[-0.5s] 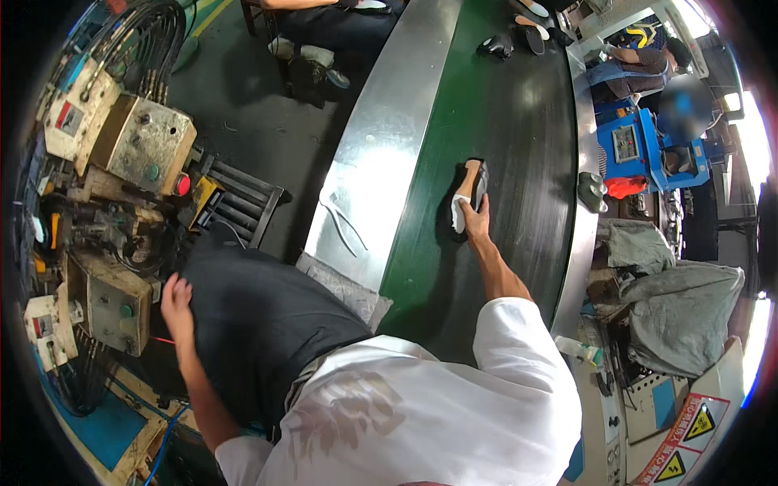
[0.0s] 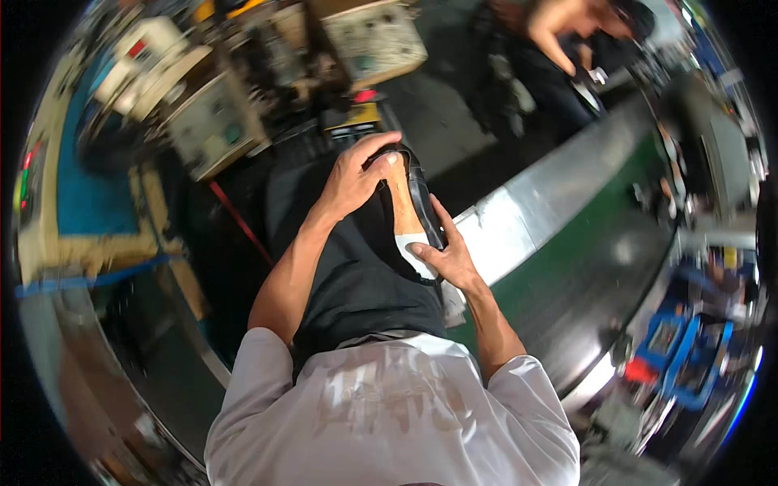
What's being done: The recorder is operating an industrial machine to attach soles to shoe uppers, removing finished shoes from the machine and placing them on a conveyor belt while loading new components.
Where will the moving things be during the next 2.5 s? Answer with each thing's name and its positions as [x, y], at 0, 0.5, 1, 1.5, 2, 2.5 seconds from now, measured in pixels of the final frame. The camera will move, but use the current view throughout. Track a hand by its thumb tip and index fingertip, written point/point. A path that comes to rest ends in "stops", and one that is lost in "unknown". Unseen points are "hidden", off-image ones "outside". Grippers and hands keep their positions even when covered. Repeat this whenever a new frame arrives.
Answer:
black shoe with tan and white bottom: [408, 214] [346, 211] [344, 206] [394, 159] [321, 31] [258, 13]
black shoe with orange and white bottom: hidden hidden hidden [263, 6] [260, 36] [227, 193]
left hand: [393, 159]/[396, 136] [304, 174]/[306, 169] [307, 174]/[310, 168] [230, 81]/[236, 79] [245, 31]/[255, 28] [207, 207]/[215, 184]
right hand: [414, 247]/[434, 200] [377, 262]/[345, 240] [374, 258]/[344, 237] [400, 218]/[393, 181] [339, 96]/[315, 54] [268, 69]/[247, 36]

